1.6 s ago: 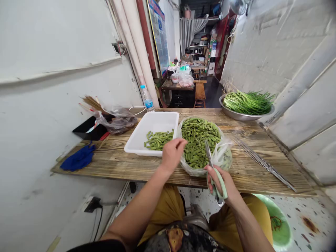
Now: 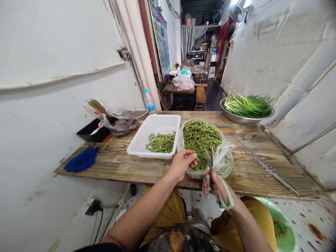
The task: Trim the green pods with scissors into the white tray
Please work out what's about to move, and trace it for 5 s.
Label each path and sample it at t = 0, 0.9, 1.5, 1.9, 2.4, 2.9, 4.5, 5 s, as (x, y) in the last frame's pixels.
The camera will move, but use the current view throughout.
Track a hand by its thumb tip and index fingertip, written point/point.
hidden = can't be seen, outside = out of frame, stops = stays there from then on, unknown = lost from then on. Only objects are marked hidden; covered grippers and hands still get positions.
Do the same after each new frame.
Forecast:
green pod: hidden hidden hidden hidden hidden hidden (202, 159) (202, 142)
left hand: (198, 154)/(194, 155) (202, 156)/(196, 159) (196, 156)/(196, 157) (197, 149)/(198, 148) (197, 153)/(198, 157) (196, 156)/(195, 158) (202, 158)/(201, 161) (204, 144)/(200, 147)
right hand: (211, 172)/(204, 177) (202, 176)/(200, 182) (213, 172)/(207, 175) (208, 173)/(206, 181) (211, 174)/(206, 178) (212, 177)/(207, 180) (205, 172)/(206, 181) unknown

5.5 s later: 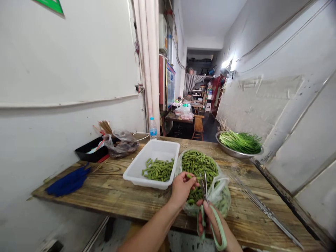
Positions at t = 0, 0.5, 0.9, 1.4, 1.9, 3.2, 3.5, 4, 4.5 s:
scissors with pale green handles: (207, 207) (208, 208) (209, 209) (213, 209) (208, 215) (207, 213) (206, 215) (206, 214) (209, 216)
left hand: (197, 178)/(194, 178) (196, 181)/(192, 181) (199, 184)/(196, 184) (173, 173)/(175, 165) (190, 183)/(190, 184) (199, 186)/(198, 190) (198, 183)/(195, 180) (199, 186)/(196, 184) (185, 184)/(183, 185)
right hand: (204, 203)/(195, 210) (201, 203)/(198, 207) (201, 207)/(201, 209) (211, 201)/(203, 205) (204, 209)/(200, 219) (200, 208)/(202, 219) (206, 209)/(198, 214) (203, 208)/(196, 214) (208, 209)/(199, 213)

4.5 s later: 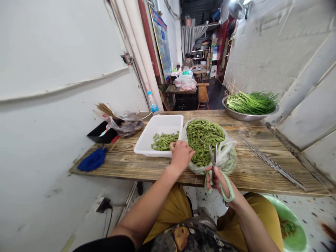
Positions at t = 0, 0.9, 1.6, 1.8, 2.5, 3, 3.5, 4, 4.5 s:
green pod: hidden hidden hidden hidden hidden hidden (204, 160) (197, 148) (205, 155)
left hand: (191, 149)/(190, 150) (205, 159)/(206, 159) (204, 153)/(200, 152) (205, 156)/(201, 153) (184, 147)/(185, 146) (199, 154)/(200, 155) (205, 159)/(205, 161) (200, 146)/(196, 147) (207, 153)/(198, 156)
right hand: (214, 167)/(206, 171) (207, 175)/(209, 182) (211, 172)/(207, 180) (211, 171)/(207, 179) (213, 169)/(207, 173) (209, 174)/(210, 183) (207, 175)/(211, 183) (211, 172)/(206, 177) (210, 170)/(209, 180)

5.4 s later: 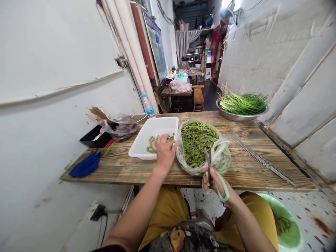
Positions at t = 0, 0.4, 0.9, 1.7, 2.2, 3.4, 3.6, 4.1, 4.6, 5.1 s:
left hand: (179, 145)/(179, 145) (199, 157)/(197, 158) (198, 153)/(200, 153) (199, 152)/(197, 153) (202, 154)/(198, 156) (195, 153)/(198, 153) (196, 152)/(198, 152) (198, 154)/(198, 153) (198, 150)/(197, 152) (201, 158)/(200, 163)
right hand: (210, 167)/(203, 172) (209, 168)/(204, 173) (206, 171)/(205, 181) (207, 170)/(204, 176) (202, 170)/(202, 180) (206, 170)/(203, 178) (204, 170)/(204, 180) (201, 171)/(204, 180) (204, 170)/(202, 175) (200, 172)/(205, 180)

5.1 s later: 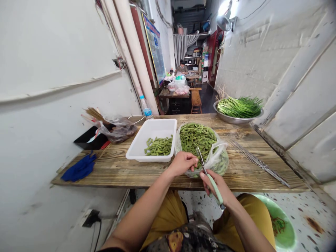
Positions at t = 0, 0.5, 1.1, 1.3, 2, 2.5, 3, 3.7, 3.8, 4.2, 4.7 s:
left hand: (200, 160)/(199, 165) (182, 152)/(184, 150) (194, 159)/(194, 158) (193, 152)/(195, 151) (192, 147)/(194, 146) (190, 156)/(189, 159) (198, 158)/(197, 157) (198, 156)/(193, 156) (197, 153)/(191, 153) (201, 155)/(194, 156) (198, 155)/(194, 157)
right hand: (199, 175)/(203, 183) (207, 171)/(201, 175) (205, 174)/(203, 183) (203, 175)/(203, 186) (207, 175)/(203, 180) (207, 176)/(205, 183) (204, 176)/(203, 187) (203, 174)/(200, 180) (204, 175)/(199, 179) (201, 172)/(199, 182) (200, 170)/(196, 178)

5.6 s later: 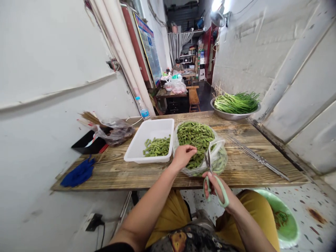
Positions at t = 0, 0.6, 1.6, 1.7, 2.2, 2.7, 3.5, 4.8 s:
scissors with pale green handles: (213, 178) (205, 172) (206, 174) (206, 173) (205, 173) (209, 175) (217, 157) (211, 160)
green pod: (196, 150) (193, 153) (192, 149) (192, 149) (192, 152) (170, 143) hidden hidden
left hand: (195, 150)/(196, 150) (196, 153)/(194, 152) (194, 150)/(192, 145) (194, 151)/(192, 147) (196, 153)/(195, 153) (173, 146)/(174, 142) (189, 150)/(192, 147) (189, 152)/(189, 152)
right hand: (209, 172)/(205, 178) (198, 168)/(199, 179) (200, 171)/(199, 180) (199, 171)/(199, 180) (197, 172)/(198, 177) (200, 172)/(203, 180) (212, 153)/(207, 158) (207, 153)/(203, 158)

